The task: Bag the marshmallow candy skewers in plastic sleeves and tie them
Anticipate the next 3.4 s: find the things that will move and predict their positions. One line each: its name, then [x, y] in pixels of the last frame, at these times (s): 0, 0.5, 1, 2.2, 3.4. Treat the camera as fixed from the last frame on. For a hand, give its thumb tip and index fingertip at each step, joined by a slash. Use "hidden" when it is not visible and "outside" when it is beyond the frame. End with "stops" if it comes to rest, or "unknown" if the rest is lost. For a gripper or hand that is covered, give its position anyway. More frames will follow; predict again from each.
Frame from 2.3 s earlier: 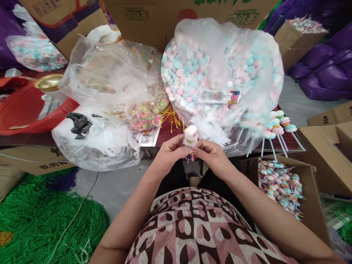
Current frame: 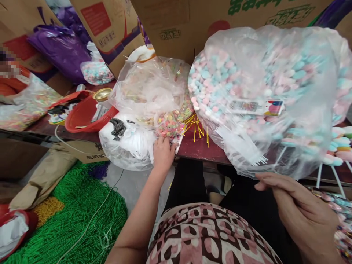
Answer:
small bunch of printed plastic sleeves: [175, 143] [175, 143] [174, 144] [199, 134] [203, 134]
left hand: [176, 143]/[172, 142] [171, 136]/[172, 141] [179, 140]/[180, 143] [190, 127]/[191, 131] [212, 143]/[211, 147]
right hand: [271, 185]/[262, 183] [254, 181]/[244, 181] [232, 169]/[224, 166] [205, 133]/[205, 138] [232, 141]/[232, 146]

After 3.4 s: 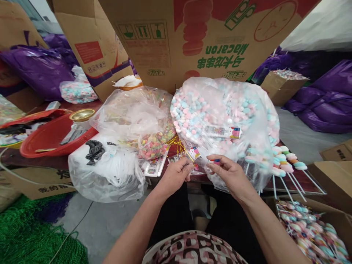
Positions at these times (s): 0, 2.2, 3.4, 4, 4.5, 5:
pastel marshmallow skewer: hidden [342, 153] [248, 145] [224, 139] [221, 138] [201, 148]
left hand: [193, 164]/[193, 168] [194, 154]/[191, 159] [195, 156]/[195, 161] [194, 156]/[195, 160] stops
right hand: [209, 162]/[209, 166] [344, 174]/[337, 172] [253, 166]/[250, 167] [232, 160]/[229, 158] [233, 159]/[229, 158] [216, 167]/[214, 170]

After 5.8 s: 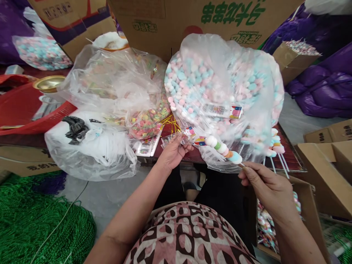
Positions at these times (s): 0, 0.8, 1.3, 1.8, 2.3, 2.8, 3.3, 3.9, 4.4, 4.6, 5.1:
pastel marshmallow skewer: [224, 150] [226, 157] [224, 157] [214, 154] [207, 158] [207, 155] [207, 154] [207, 150] [199, 148] [195, 144] [204, 147]
clear printed plastic sleeve: [191, 140] [200, 146] [204, 148] [196, 134] [192, 134] [194, 136] [199, 137] [200, 135] [195, 139] [192, 138] [201, 141]
left hand: [183, 132]/[184, 138] [191, 137]/[188, 142] [198, 142]/[199, 145] [211, 140]/[210, 135] [195, 133]/[207, 141] [212, 145]/[212, 146] [211, 140]/[210, 139] [214, 142]/[215, 139] [209, 138]/[208, 146] [207, 140]/[207, 148] [210, 147]/[215, 150]
right hand: [244, 169]/[240, 164] [249, 168]/[245, 166] [243, 171]/[241, 168] [228, 171]/[224, 168] [221, 176]/[213, 182] [221, 176]/[214, 174] [218, 174]/[208, 171] [214, 167]/[205, 171] [212, 166]/[200, 166] [211, 169]/[203, 167] [211, 168]/[202, 170]

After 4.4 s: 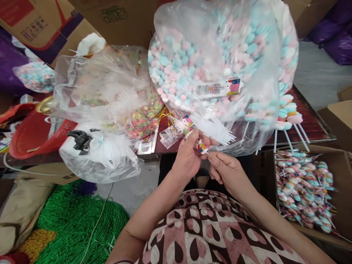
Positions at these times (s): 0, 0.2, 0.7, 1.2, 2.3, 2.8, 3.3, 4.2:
pastel marshmallow skewer: [193, 137] [188, 134] [198, 135] [202, 134] [197, 135] [228, 147] [235, 149] [160, 121]
clear printed plastic sleeve: [185, 130] [181, 129] [194, 129] [198, 129] [195, 130] [231, 139] [242, 143] [160, 117]
left hand: [198, 126]/[200, 134] [197, 128]/[200, 136] [201, 135]/[210, 136] [214, 147]/[209, 156] [212, 140]/[213, 154] [233, 171]/[229, 183] [226, 167]/[226, 180] [163, 128]/[167, 135]
right hand: [209, 154]/[199, 155] [209, 157]/[202, 155] [208, 156]/[201, 159] [220, 153]/[215, 140] [212, 160]/[203, 157] [229, 158]/[213, 140] [224, 156]/[223, 146] [183, 131]/[186, 131]

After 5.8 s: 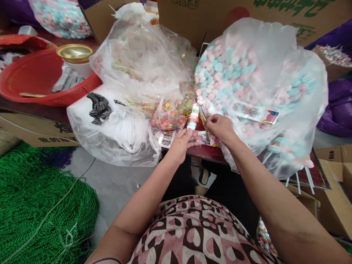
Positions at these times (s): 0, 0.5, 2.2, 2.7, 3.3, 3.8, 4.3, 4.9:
pastel marshmallow skewer: [194, 119] [194, 118] [224, 124] [254, 145] [233, 131] [228, 132] [241, 149] [221, 135]
clear printed plastic sleeve: [194, 115] [195, 113] [227, 120] [260, 140] [236, 126] [229, 128] [241, 146] [220, 129]
gold twist tie: [205, 120] [213, 117] [215, 139] [237, 159] [225, 144] [228, 145] [225, 150] [221, 156]
left hand: [193, 126]/[194, 135] [195, 126]/[195, 135] [220, 134]/[218, 145] [237, 155]/[236, 169] [231, 141]/[224, 152] [234, 145]/[232, 145] [234, 139]/[247, 156] [222, 139]/[225, 141]
right hand: [207, 123]/[205, 124] [207, 122]/[208, 125] [222, 142]/[217, 143] [237, 158]/[226, 149] [227, 146]/[224, 148] [228, 150]/[228, 153] [248, 143]/[242, 143] [229, 156]/[223, 157]

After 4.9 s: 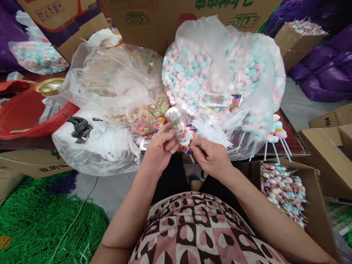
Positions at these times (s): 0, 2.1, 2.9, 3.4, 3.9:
clear printed plastic sleeve: hidden hidden [188, 131] [194, 127] [206, 130]
left hand: [178, 132]/[181, 133] [183, 130]/[179, 129] [180, 128]/[180, 128] [180, 128]/[179, 129] [192, 127]/[188, 118]
right hand: [193, 146]/[190, 147] [282, 168]/[283, 167] [192, 134]/[193, 130] [204, 121]/[203, 122] [217, 123]/[219, 125]

